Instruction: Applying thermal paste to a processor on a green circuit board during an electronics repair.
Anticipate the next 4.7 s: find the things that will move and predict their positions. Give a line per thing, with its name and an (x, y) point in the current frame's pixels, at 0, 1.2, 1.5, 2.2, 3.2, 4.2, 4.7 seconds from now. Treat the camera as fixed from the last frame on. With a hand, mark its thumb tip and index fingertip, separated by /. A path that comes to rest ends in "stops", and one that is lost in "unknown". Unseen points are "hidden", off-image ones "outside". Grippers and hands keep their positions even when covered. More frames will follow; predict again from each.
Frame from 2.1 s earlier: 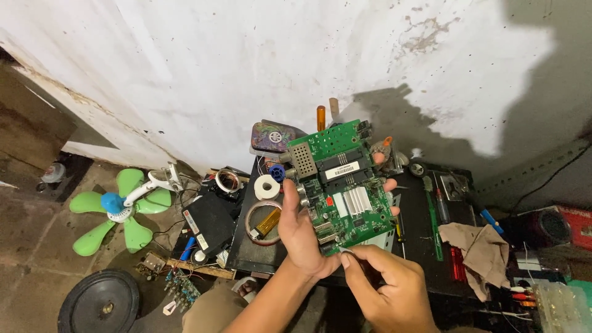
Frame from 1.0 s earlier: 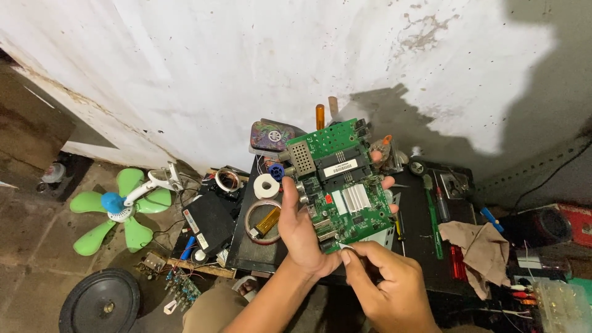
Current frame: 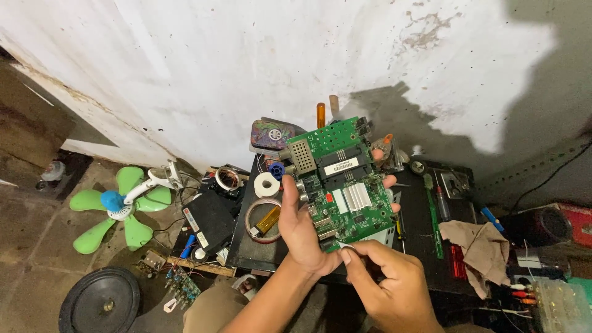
green circuit board: (340, 183) (340, 183) (339, 183) (340, 183) (338, 181) (318, 182) (330, 183)
left hand: (286, 175)/(347, 140) (286, 174)/(347, 139) (287, 175)/(347, 140) (287, 173)/(347, 139) (285, 171)/(344, 138) (279, 190)/(309, 136) (286, 182)/(336, 138)
right hand: (346, 263)/(342, 256) (347, 263)/(344, 256) (347, 263)/(343, 256) (346, 260)/(342, 255) (346, 258)/(341, 252) (347, 254)/(345, 244) (352, 256)/(346, 254)

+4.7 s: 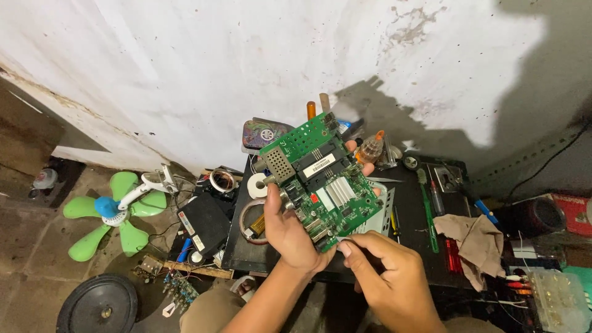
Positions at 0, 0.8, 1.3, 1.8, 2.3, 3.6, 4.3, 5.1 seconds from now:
long metal cutter blade: (344, 239) (344, 240) (343, 240) (345, 240) (345, 240) (413, 280) (400, 250) (393, 250)
left hand: (275, 183)/(324, 136) (278, 182)/(327, 137) (277, 182)/(328, 137) (280, 180)/(331, 138) (279, 180)/(329, 137) (274, 179)/(338, 136) (265, 181)/(318, 133) (271, 184)/(320, 138)
right hand: (345, 254)/(340, 251) (346, 254)/(341, 250) (347, 254)/(341, 249) (348, 254)/(342, 252) (346, 254)/(341, 251) (413, 248)/(387, 238) (374, 248)/(354, 222) (358, 246)/(346, 230)

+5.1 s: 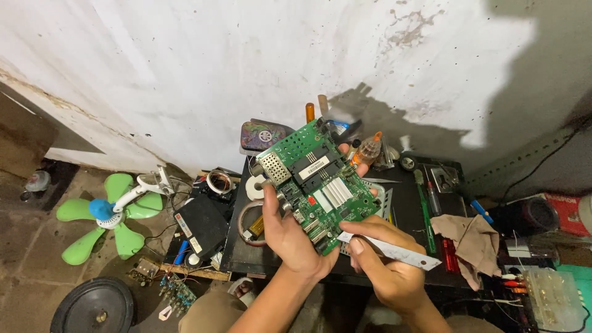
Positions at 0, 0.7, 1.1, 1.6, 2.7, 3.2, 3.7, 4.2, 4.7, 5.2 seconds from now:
green circuit board: (317, 185) (318, 185) (318, 184) (318, 184) (318, 183) (317, 184) (319, 184) (329, 184) stops
long metal cutter blade: (389, 251) (389, 250) (389, 250) (389, 249) (389, 249) (388, 250) (389, 249) (423, 245) (414, 253) (395, 264)
left hand: (268, 185)/(317, 139) (270, 183)/(319, 139) (270, 184)/(319, 140) (270, 183)/(321, 140) (270, 183)/(319, 138) (270, 182)/(321, 138) (271, 182)/(320, 138) (273, 176)/(334, 130) (275, 182)/(332, 134) (276, 182)/(333, 138)
right hand: (355, 246)/(343, 230) (353, 246)/(341, 231) (354, 245)/(341, 230) (354, 244)/(341, 229) (354, 244)/(341, 229) (352, 244)/(340, 230) (353, 245)/(341, 231) (395, 246)/(375, 235) (381, 248)/(362, 236) (358, 259)/(350, 241)

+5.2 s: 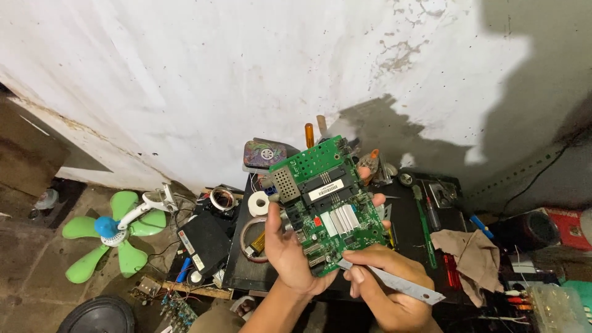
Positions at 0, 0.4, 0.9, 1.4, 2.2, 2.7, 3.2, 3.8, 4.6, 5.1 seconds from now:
green circuit board: (327, 205) (327, 206) (306, 199) (284, 188) (303, 199) (304, 197) (311, 200) (330, 209) (337, 209) (337, 208)
long metal cutter blade: (391, 281) (386, 282) (436, 236) (424, 237) (407, 237) stops
tiny metal component: hidden hidden hidden hidden hidden hidden (392, 238) (359, 250) (342, 259) (342, 264)
left hand: (277, 201)/(331, 159) (276, 202)/(331, 158) (256, 193)/(306, 144) (232, 188)/(281, 141) (253, 195)/(308, 151) (254, 195)/(293, 169) (263, 194)/(317, 153) (285, 196)/(338, 165) (294, 197)/(343, 167) (294, 198)/(343, 166)
right hand: (357, 276)/(348, 258) (352, 274)/(343, 258) (410, 235)/(395, 218) (406, 244)/(415, 247) (358, 240)/(356, 235) (363, 230)/(361, 222) (391, 250)/(401, 221) (360, 263)/(361, 238) (345, 272)/(342, 251) (349, 275)/(346, 266)

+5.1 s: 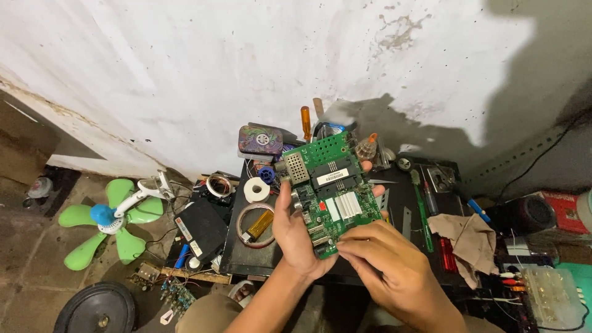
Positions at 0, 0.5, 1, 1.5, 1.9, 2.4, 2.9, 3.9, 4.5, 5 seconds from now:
tiny metal component: (338, 249) (353, 246) (355, 247) (352, 247) (345, 247) (338, 244) stops
left hand: (288, 182)/(339, 149) (286, 182)/(336, 145) (286, 181)/(336, 145) (285, 182)/(337, 146) (287, 180)/(337, 150) (287, 182)/(332, 156) stops
right hand: (345, 260)/(342, 251) (358, 258)/(357, 245) (361, 259)/(362, 239) (358, 259)/(359, 240) (347, 259)/(341, 241) (345, 255)/(338, 239) (342, 255)/(339, 240) (343, 255)/(341, 245) (343, 254)/(341, 240) (343, 253)/(340, 239)

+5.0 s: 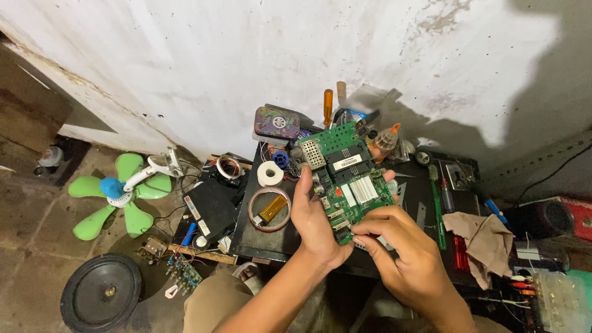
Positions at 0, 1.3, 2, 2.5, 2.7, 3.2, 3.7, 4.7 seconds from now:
green circuit board: (348, 181) (346, 182) (346, 183) (346, 183) (346, 183) (346, 184) (349, 190) (345, 196)
left hand: (307, 168)/(356, 146) (307, 169)/(356, 148) (307, 167)/(355, 149) (306, 168)/(357, 149) (307, 167)/(355, 147) (304, 167)/(359, 151) (309, 165)/(362, 162) (308, 166)/(356, 167)

